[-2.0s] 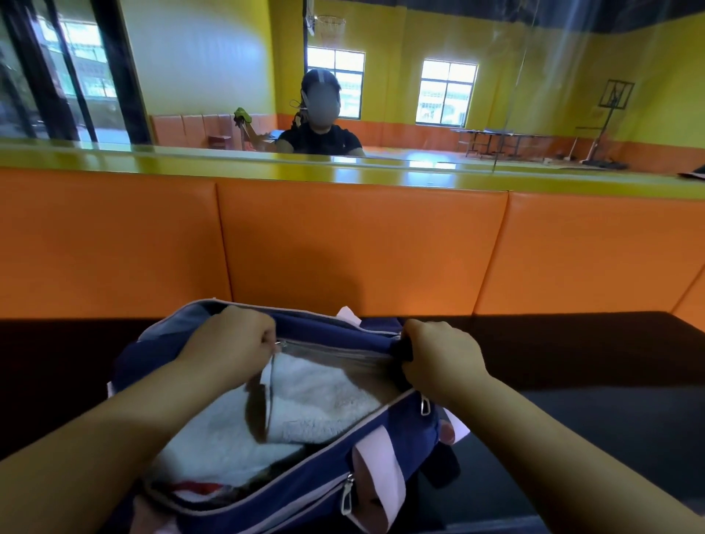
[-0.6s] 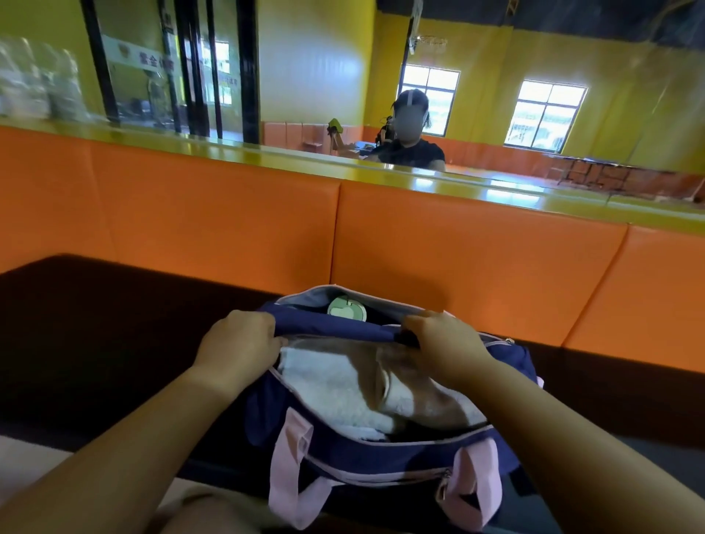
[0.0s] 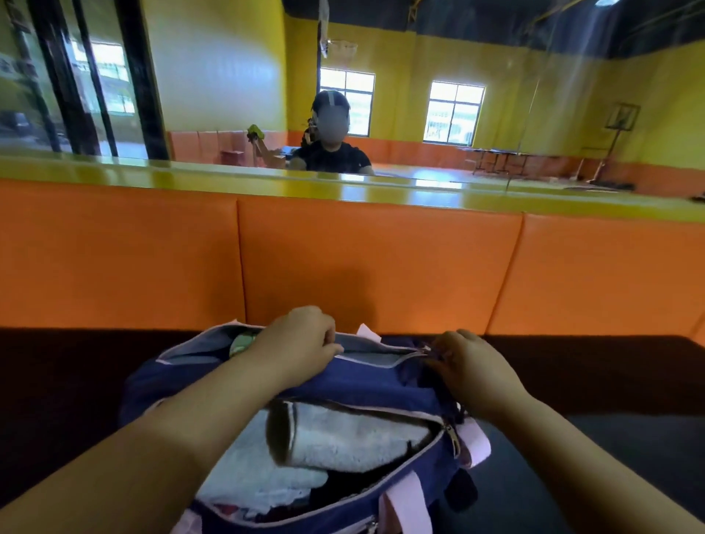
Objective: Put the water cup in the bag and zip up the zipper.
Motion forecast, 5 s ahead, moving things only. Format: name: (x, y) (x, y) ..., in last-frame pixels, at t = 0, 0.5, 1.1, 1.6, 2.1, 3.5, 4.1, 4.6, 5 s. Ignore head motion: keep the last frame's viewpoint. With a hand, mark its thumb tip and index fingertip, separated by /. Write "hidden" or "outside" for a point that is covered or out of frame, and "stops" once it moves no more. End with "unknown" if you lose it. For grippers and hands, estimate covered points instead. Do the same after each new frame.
navy duffel bag with pink straps: (308, 429) (299, 414) (298, 411) (301, 421) (297, 420) (290, 442) (289, 433) (298, 430) (297, 431)
left hand: (347, 342)/(338, 345) (434, 348)/(422, 356) (431, 339)/(419, 345) (360, 329)/(363, 333) (300, 326)/(305, 330) (278, 381)/(275, 374) (426, 427)/(430, 412) (464, 436)/(460, 435) (451, 421)/(451, 426)
right hand: (427, 357)/(431, 346) (426, 369)/(435, 354) (426, 359)/(424, 338) (431, 354)/(431, 349) (358, 342)/(345, 332) (406, 391)/(408, 388) (459, 452)/(452, 455) (493, 428)/(477, 433) (449, 446)/(434, 412)

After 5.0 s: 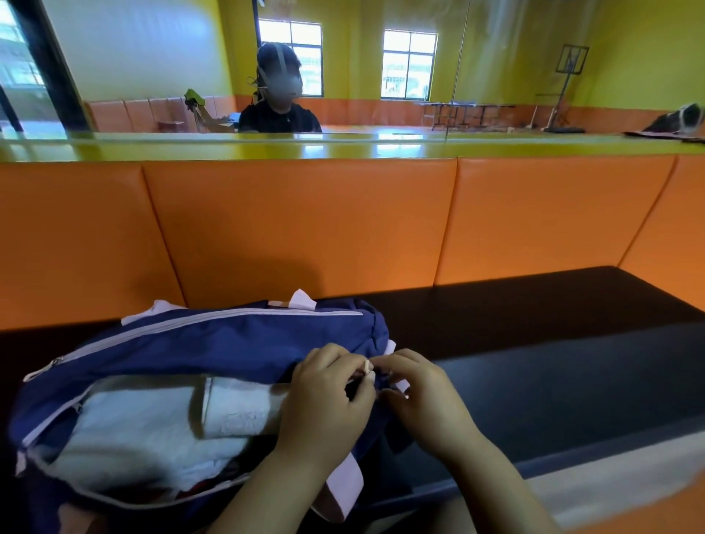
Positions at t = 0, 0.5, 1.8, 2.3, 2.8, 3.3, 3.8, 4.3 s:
navy duffel bag with pink straps: (209, 405) (211, 410) (205, 409) (197, 415) (207, 421) (214, 425) (214, 428) (221, 425)
left hand: (369, 372)/(372, 377) (232, 383)/(238, 388) outside (10, 448)/outside (275, 482)/(261, 485) (279, 499)/(276, 491) (172, 530)/(170, 533) outside
right hand: (376, 396)/(359, 365) (382, 382)/(370, 370) (204, 415)/(197, 413) (212, 428)/(216, 416) (344, 460)/(329, 400) (300, 492)/(312, 394) (312, 453)/(304, 410) (313, 443)/(303, 407)

